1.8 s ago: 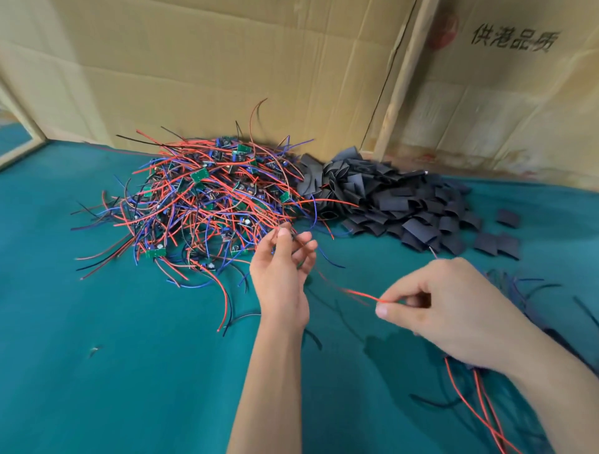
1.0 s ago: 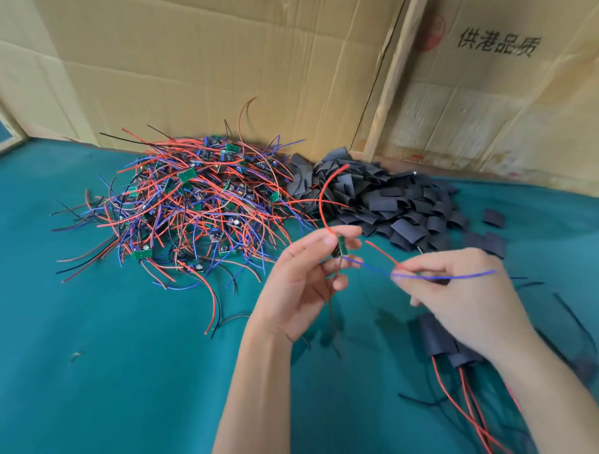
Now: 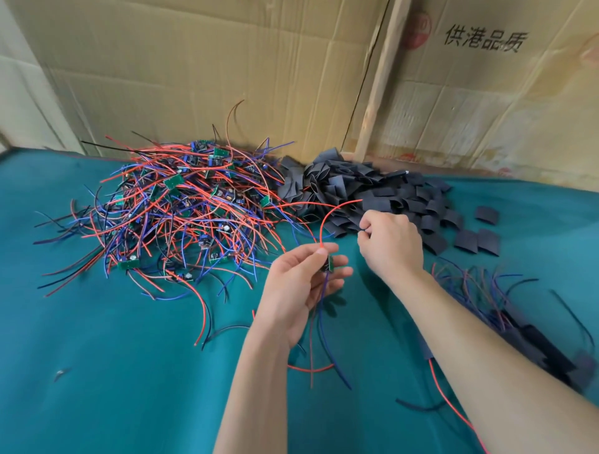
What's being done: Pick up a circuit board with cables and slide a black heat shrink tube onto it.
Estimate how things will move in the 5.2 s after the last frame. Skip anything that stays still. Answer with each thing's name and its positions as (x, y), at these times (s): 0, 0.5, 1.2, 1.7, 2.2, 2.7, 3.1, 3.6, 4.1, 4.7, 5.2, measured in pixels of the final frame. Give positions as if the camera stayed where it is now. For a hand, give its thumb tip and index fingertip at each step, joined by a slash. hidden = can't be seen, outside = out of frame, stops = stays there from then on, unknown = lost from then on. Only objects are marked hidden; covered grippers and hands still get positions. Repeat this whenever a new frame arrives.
small circuit board with cables: (327, 263) (319, 265) (325, 267) (322, 254) (328, 285) (330, 285) (344, 292) (359, 278) (346, 270) (506, 324) hidden
black heat shrink tube: hidden hidden (359, 274) (390, 247) (439, 225) (423, 209) (382, 245) (382, 257) (358, 256) (506, 320) hidden
left hand: (324, 253)/(339, 250) (318, 260)/(331, 251) (323, 256)/(333, 250) (320, 248)/(329, 239) (335, 252)/(355, 259) (336, 253)/(354, 261) (358, 269)/(378, 272) (353, 289)/(354, 257) (346, 269)/(336, 259) (338, 276)/(344, 268) (332, 274)/(339, 269)
right hand: (369, 229)/(366, 227) (374, 221)/(370, 213) (348, 288)/(351, 268) (373, 254)/(372, 239) (432, 214)/(434, 217) (416, 212)/(417, 193) (371, 248)/(367, 232) (367, 262)/(369, 251) (355, 254)/(346, 253) (495, 350)/(484, 315) (258, 212)/(257, 211)

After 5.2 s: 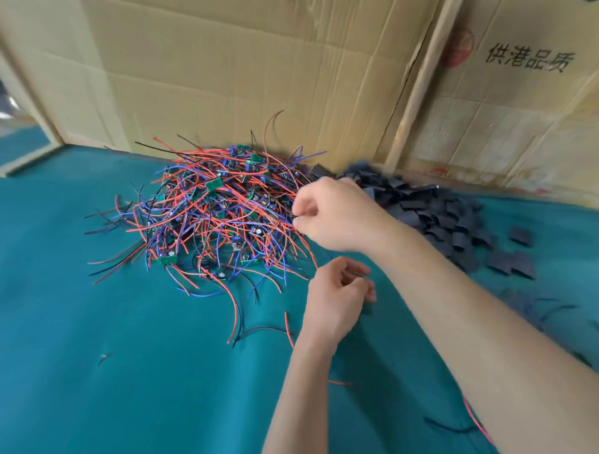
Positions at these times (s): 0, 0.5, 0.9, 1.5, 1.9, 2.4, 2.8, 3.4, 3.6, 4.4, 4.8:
small circuit board with cables: hidden hidden (344, 208) (447, 141) (375, 254) (371, 257) (380, 274) (372, 284) (367, 285) (352, 297) (364, 292)
black heat shrink tube: hidden hidden hidden hidden hidden hidden hidden hidden (429, 233) (375, 296) (420, 285)
left hand: (364, 285)/(371, 281) (364, 278)/(366, 278) (350, 258)/(334, 237) (323, 238)/(354, 276) (365, 259)/(375, 251) (379, 267)/(375, 248) (375, 270)/(385, 259) (380, 271)/(382, 275) (370, 267)/(373, 276) (359, 265)/(359, 269) (367, 271)/(377, 266)
right hand: (296, 219)/(295, 218) (264, 202)/(275, 198) (375, 198)/(371, 187) (440, 149)/(461, 139) (378, 251)/(382, 251) (374, 264)/(376, 255) (388, 287)/(392, 274) (453, 240)/(447, 236) (441, 235)/(441, 225) (395, 313)/(375, 315) (420, 296)/(416, 272)

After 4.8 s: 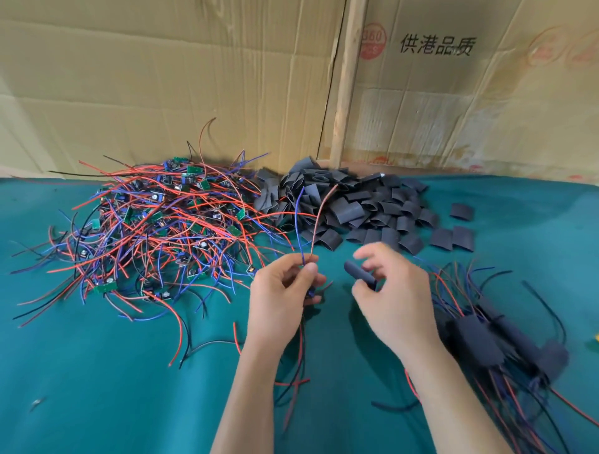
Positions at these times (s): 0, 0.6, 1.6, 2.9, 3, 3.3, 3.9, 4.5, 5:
small circuit board with cables: (308, 290) (300, 295) (314, 301) hidden hidden hidden (336, 295) (349, 286) (353, 285)
black heat shrink tube: (360, 274) (346, 296) (400, 235) (371, 268) (361, 270) (337, 282) (345, 282) (372, 269) (378, 265)
left hand: (310, 268)/(318, 263) (295, 253)/(321, 270) (327, 275)/(344, 279) (344, 287)/(357, 293) (343, 288)/(352, 279) (325, 309)/(348, 275) (333, 318)/(355, 267) (342, 283)/(347, 285) (344, 280)/(342, 273)
right hand: (363, 285)/(354, 262) (347, 306)/(336, 282) (403, 240)/(425, 237) (379, 278)/(391, 243) (365, 282)/(381, 241) (338, 298)/(350, 242) (351, 281)/(347, 262) (372, 272)/(375, 244) (374, 276)/(383, 244)

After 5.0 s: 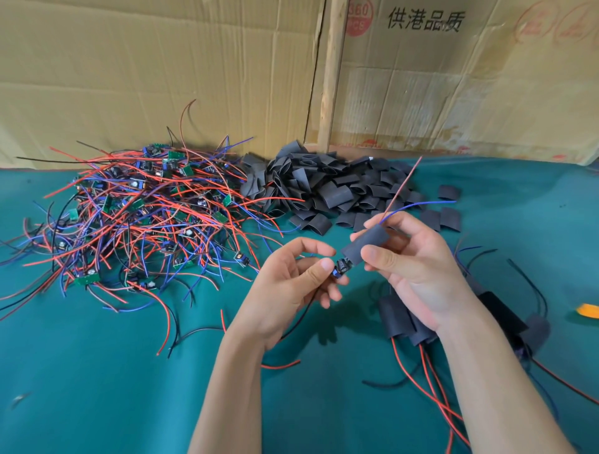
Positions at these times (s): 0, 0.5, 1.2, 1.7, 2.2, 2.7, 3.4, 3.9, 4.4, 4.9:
small circuit board with cables: (342, 267) (336, 265) (347, 256) hidden hidden hidden hidden hidden hidden hidden
black heat shrink tube: (365, 244) (355, 251) (352, 250) (417, 300) stops
small circuit board with cables: (241, 259) (241, 259) (241, 259) (241, 259) (275, 253) (315, 245) (279, 258) (274, 266) (271, 266) (273, 271)
black heat shrink tube: hidden hidden hidden hidden hidden hidden (320, 224) (318, 237) (317, 232) (310, 270)
left hand: (332, 262)/(331, 256) (329, 258)/(321, 261) (341, 266)/(324, 263) (305, 264)/(307, 269) (333, 292)/(340, 298) (305, 241)/(319, 242) (274, 252)/(289, 248) (272, 248)/(283, 257) (266, 244)/(280, 245) (271, 250)/(290, 244)
right hand: (362, 256)/(371, 224) (352, 262)/(356, 233) (352, 252)/(344, 227) (389, 244)/(390, 230) (255, 244)/(243, 247) (311, 255)/(309, 229) (316, 230)/(325, 221) (307, 249)/(322, 253) (321, 235)/(325, 224) (309, 279)/(300, 267)

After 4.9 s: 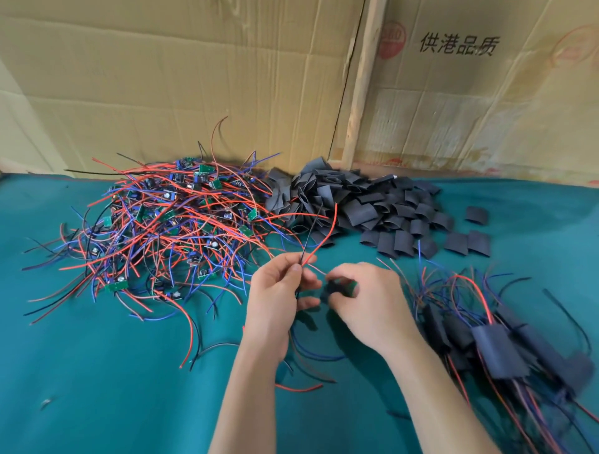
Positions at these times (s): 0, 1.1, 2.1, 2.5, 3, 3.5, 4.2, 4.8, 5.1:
small circuit board with cables: (297, 288) hidden (323, 310) (319, 306) (312, 301) (307, 298) (307, 301) (313, 303) (314, 308)
black heat shrink tube: (334, 289) (410, 237) (394, 245) (422, 229) (422, 242) (401, 243) (408, 234) (406, 239) (407, 247)
left hand: (296, 267)/(316, 262) (317, 278)/(339, 278) (341, 273)/(361, 279) (335, 257)/(354, 276) (333, 266)/(339, 272) (326, 262)/(332, 264) (328, 264)/(333, 267) (334, 272)/(344, 280) (338, 286)/(338, 293)
right hand: (333, 299)/(324, 286) (416, 237)/(422, 228) (390, 253)/(393, 233) (416, 237)/(414, 227) (421, 248)/(421, 230) (407, 237)/(399, 231) (414, 236)/(406, 228) (408, 238)/(403, 221) (402, 247)/(399, 230)

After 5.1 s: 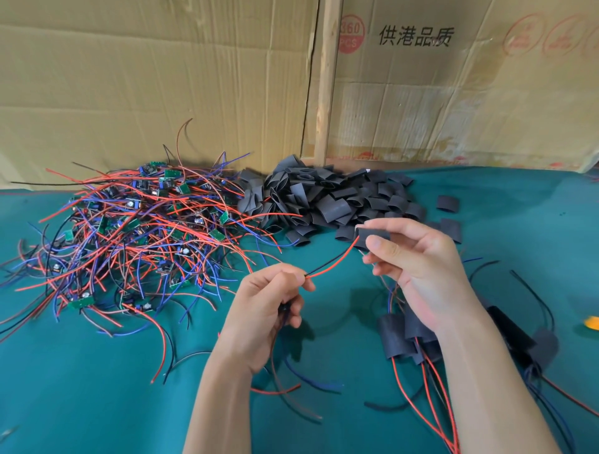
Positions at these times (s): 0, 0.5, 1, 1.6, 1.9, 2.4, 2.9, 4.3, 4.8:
small circuit board with cables: (284, 308) (282, 312) (289, 312) (289, 309) (300, 312) (296, 292) (289, 288) (313, 283) (305, 269)
black heat shrink tube: (373, 240) (360, 259) (345, 252) (317, 264) (307, 285) (312, 276) (313, 271) (319, 267) (319, 258)
left hand: (306, 284)/(307, 292) (305, 287)/(304, 295) (308, 280)/(313, 279) (298, 301)/(311, 274) (302, 322)/(317, 252) (314, 298)/(301, 249) (300, 292)/(293, 261) (310, 288)/(312, 289) (301, 272)/(298, 271)
right hand: (367, 240)/(365, 223) (358, 274)/(351, 253) (340, 262)/(345, 237) (307, 267)/(321, 246) (293, 293)/(303, 270) (301, 277)/(313, 262) (302, 272)/(316, 256) (320, 259)/(323, 249) (318, 258)/(320, 246)

